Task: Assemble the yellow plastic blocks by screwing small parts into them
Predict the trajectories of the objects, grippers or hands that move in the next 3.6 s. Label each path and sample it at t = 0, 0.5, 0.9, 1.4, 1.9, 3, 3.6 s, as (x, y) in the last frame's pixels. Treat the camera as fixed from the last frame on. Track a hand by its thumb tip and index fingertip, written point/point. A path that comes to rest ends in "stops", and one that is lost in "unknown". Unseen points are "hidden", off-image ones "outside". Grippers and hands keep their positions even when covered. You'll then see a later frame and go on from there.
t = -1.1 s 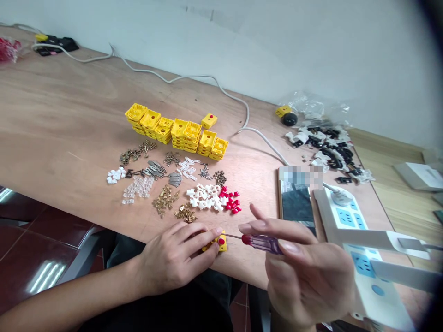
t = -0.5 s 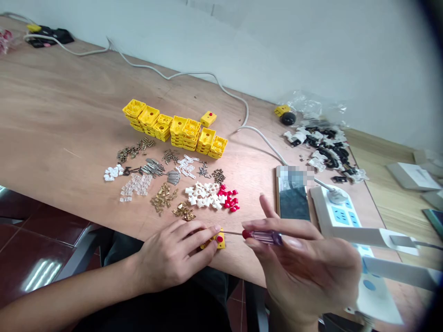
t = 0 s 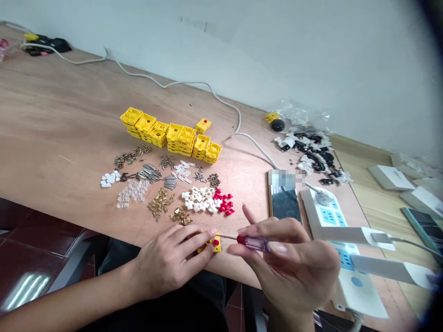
purple-handled screwdriver: (247, 242) (247, 239) (242, 239) (257, 171) (215, 157) (219, 158) (232, 164)
yellow plastic block with red button and metal prongs: (212, 243) (210, 243) (208, 242) (204, 240) (200, 234) (205, 234) (202, 225)
left hand: (208, 254)/(216, 246) (206, 255)/(216, 245) (206, 254)/(216, 245) (204, 258)/(217, 246) (201, 246)/(213, 245) (203, 249)/(213, 244) (205, 186)/(204, 177)
right hand: (238, 244)/(276, 246) (249, 245)/(274, 244) (244, 245)/(264, 244) (253, 180)/(292, 170) (214, 160)/(230, 153) (218, 163)/(232, 153) (231, 173)/(261, 159)

